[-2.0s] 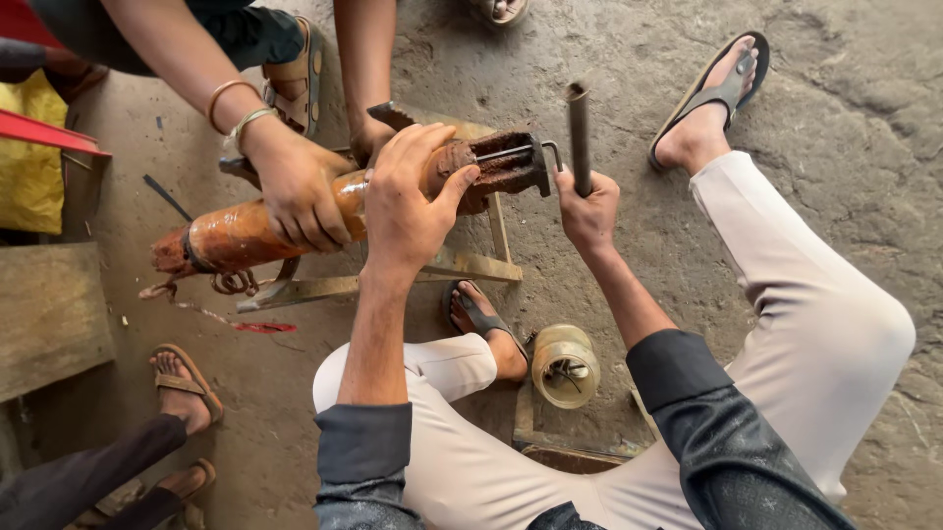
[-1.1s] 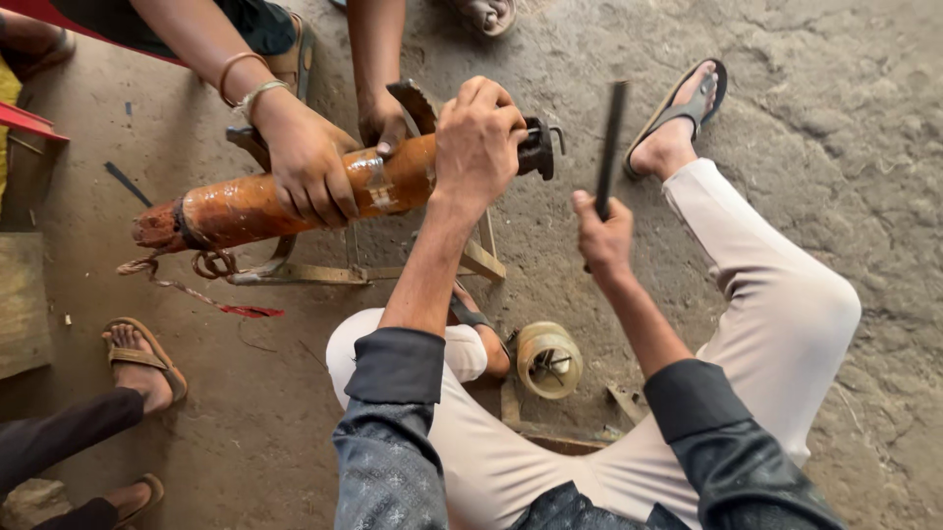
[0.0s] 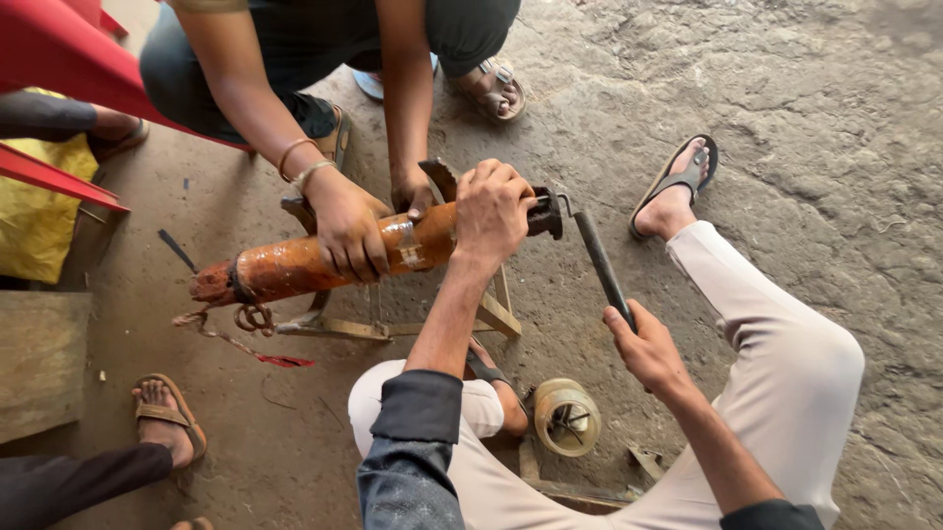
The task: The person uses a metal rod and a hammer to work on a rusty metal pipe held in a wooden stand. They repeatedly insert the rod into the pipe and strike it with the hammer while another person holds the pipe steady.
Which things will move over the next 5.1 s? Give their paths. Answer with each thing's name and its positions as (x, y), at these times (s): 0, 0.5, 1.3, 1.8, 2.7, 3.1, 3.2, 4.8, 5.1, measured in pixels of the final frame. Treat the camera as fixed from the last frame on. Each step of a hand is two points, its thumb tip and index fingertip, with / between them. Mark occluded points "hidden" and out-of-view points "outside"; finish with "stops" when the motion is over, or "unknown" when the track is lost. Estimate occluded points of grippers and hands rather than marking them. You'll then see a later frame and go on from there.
dark metal tube: (606, 274) (592, 266) (575, 255) (568, 242) (551, 166) (539, 129) hidden (567, 254) (563, 205)
L-shaped hex key: (554, 196) (545, 198) (546, 201) (540, 198) (555, 219) (554, 210) hidden (534, 211) (535, 226)
left hand: (533, 199)/(530, 198) (533, 200)/(529, 200) (535, 207)/(530, 204) (531, 201)/(528, 203) (465, 242)/(454, 210) (469, 241)/(457, 214) (463, 238)/(458, 216) (465, 248)/(470, 210) (460, 249)/(465, 208)
right hand: (608, 311)/(613, 329) (595, 299)/(602, 314) (560, 287)/(568, 308) (556, 262)/(567, 281) (528, 158)/(545, 153) (549, 94)/(562, 88) unknown

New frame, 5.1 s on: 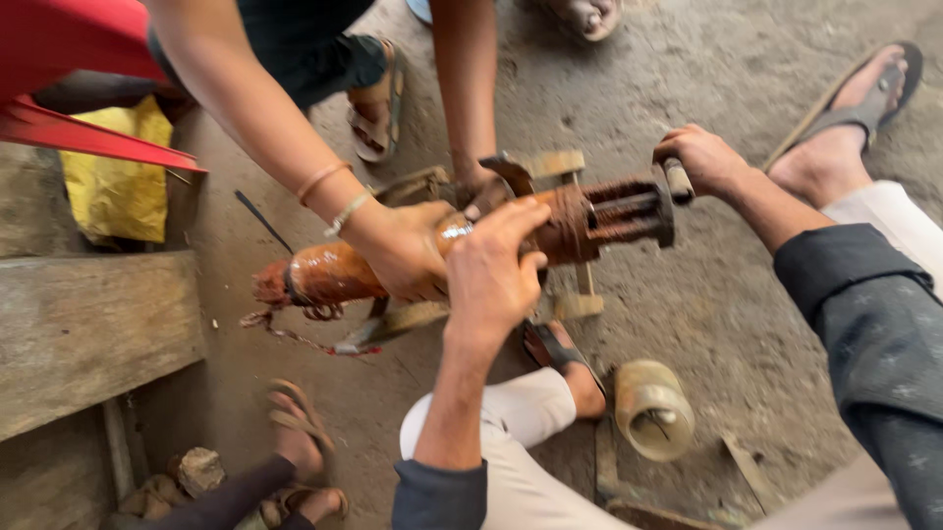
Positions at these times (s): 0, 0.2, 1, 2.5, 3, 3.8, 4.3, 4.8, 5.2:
dark metal tube: (676, 177) (689, 132) hidden (699, 207) (712, 329) (683, 339) stops
L-shaped hex key: (634, 202) (645, 200) hidden (646, 195) (650, 191) (653, 197) (651, 196) (643, 214) (643, 202)
left hand: (536, 258)/(542, 207) (538, 256)/(542, 206) (562, 231)/(562, 187) (552, 246)/(550, 199) (551, 244)/(548, 197) (551, 238)/(552, 203) (546, 238)/(555, 204) (546, 234)/(561, 200) (553, 237)/(564, 197)
right hand: (665, 180)/(647, 162) (666, 93)/(679, 74) unknown

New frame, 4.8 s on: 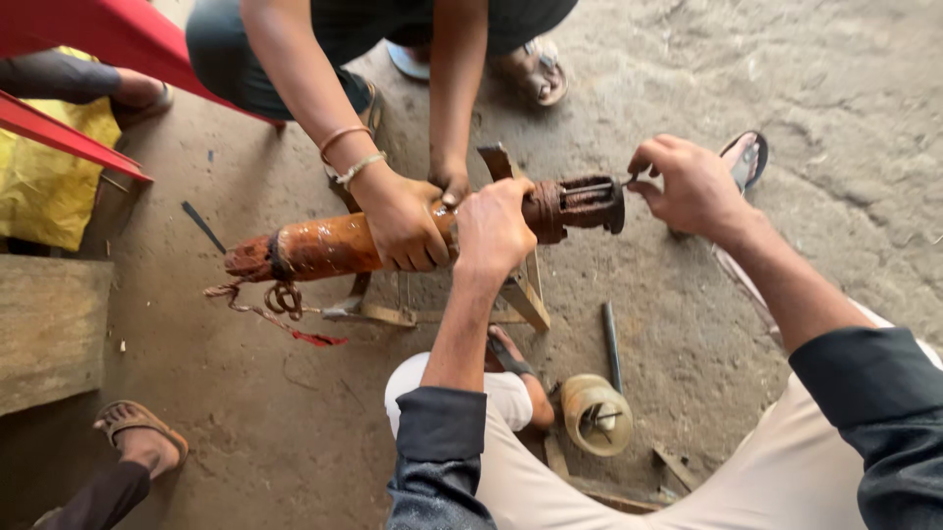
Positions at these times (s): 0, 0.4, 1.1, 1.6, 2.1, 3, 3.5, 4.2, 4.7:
right hand: (633, 188)/(638, 172) (626, 178)/(631, 172) (645, 168)/(642, 191) (637, 191)/(642, 190) (619, 183)/(613, 185) (623, 200)/(623, 185) (619, 185)/(621, 181) (628, 189)/(619, 200) (624, 195)/(619, 198)

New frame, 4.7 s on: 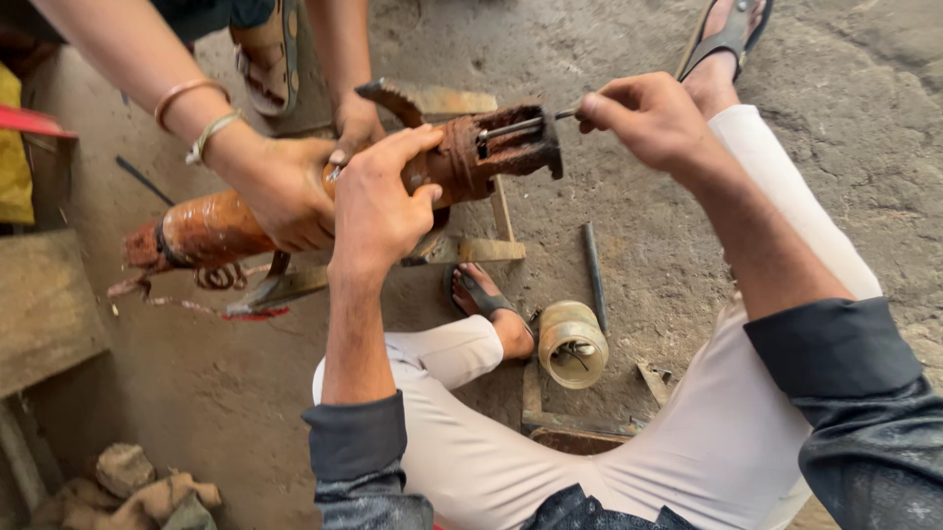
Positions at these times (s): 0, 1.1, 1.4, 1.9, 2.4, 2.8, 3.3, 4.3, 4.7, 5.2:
L-shaped hex key: (532, 122) (529, 124) (530, 123) (522, 135) (474, 128) (484, 128) (519, 129) (535, 121) stops
left hand: (432, 191)/(433, 131) (432, 191)/(433, 133) (430, 191)/(430, 133) (392, 179)/(391, 141) (377, 173)/(378, 133) (392, 181)/(399, 136) (433, 194)/(435, 135) (435, 187)/(438, 130) stops
right hand: (577, 110)/(574, 112) (572, 128)/(575, 117) (574, 107)/(570, 113) (540, 114)/(547, 116) (524, 144)/(519, 118) (520, 101)/(545, 148) (577, 95)/(569, 93) (587, 99)/(567, 97) (577, 116)/(574, 114) (591, 68)/(574, 92)

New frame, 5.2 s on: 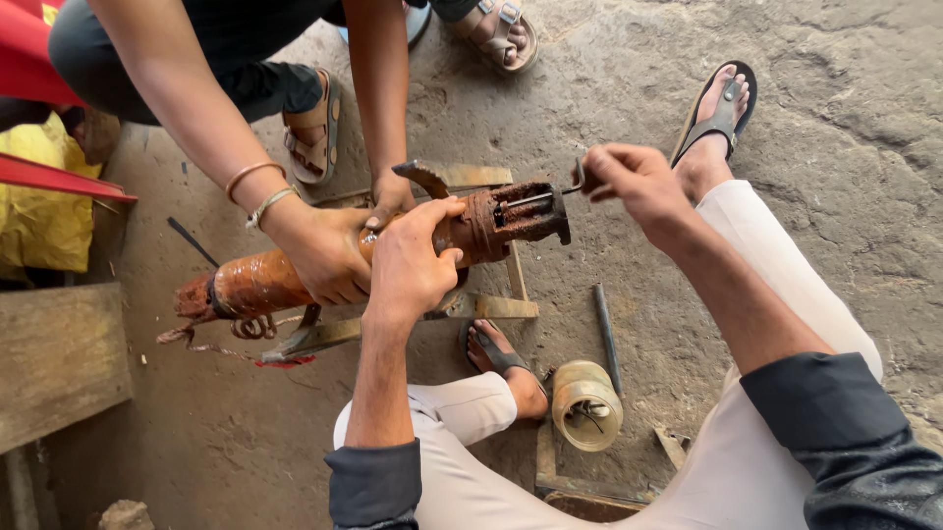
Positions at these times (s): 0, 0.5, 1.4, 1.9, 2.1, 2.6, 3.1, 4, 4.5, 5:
left hand: (455, 253)/(458, 204) (455, 253)/(457, 204) (455, 254)/(457, 205) (455, 254)/(457, 205) (455, 254)/(457, 206) (455, 254)/(457, 207) (456, 254)/(457, 207) (504, 214)/(509, 198) (477, 219)/(481, 198) (450, 190)/(449, 179)
right hand: (592, 152)/(578, 171) (588, 185)/(588, 195) (586, 200)/(598, 200) (583, 179)/(578, 161) (585, 196)/(595, 155) (579, 191)/(589, 171) (578, 180)/(575, 178) (586, 204)/(583, 200) (562, 218)/(563, 193) (558, 193)/(562, 183)

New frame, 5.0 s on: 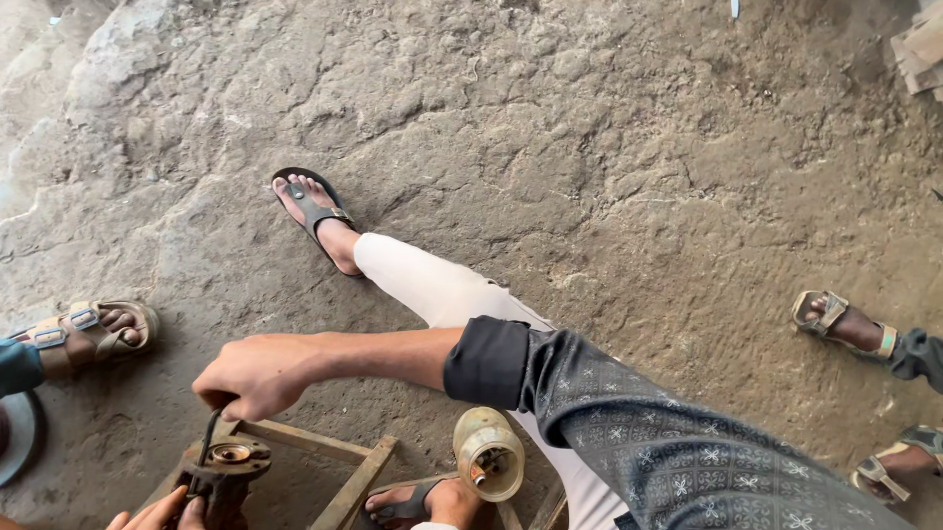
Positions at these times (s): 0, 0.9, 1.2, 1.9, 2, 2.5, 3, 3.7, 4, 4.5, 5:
L-shaped hex key: (208, 439) (230, 413) (234, 399) (240, 382) (242, 381) (242, 386) (240, 384) (249, 374) (252, 373) (248, 381) (248, 383)
left hand: (190, 490)/(178, 486) (159, 503)/(133, 496) (174, 501)/(156, 490) (169, 497)/(155, 494) (163, 504)/(146, 504) (155, 519)/(138, 515) outside outside outside outside/(111, 507) outside/(170, 479)
right hand: (230, 421)/(228, 407) (245, 374)/(241, 368) (243, 369)/(242, 363) (251, 350)/(251, 346) (251, 349)/(251, 346) (250, 353)/(254, 349) (249, 357)/(250, 352) (255, 349)/(258, 343) (262, 349)/(266, 345) (261, 355)/(263, 355) (254, 358)/(262, 356)

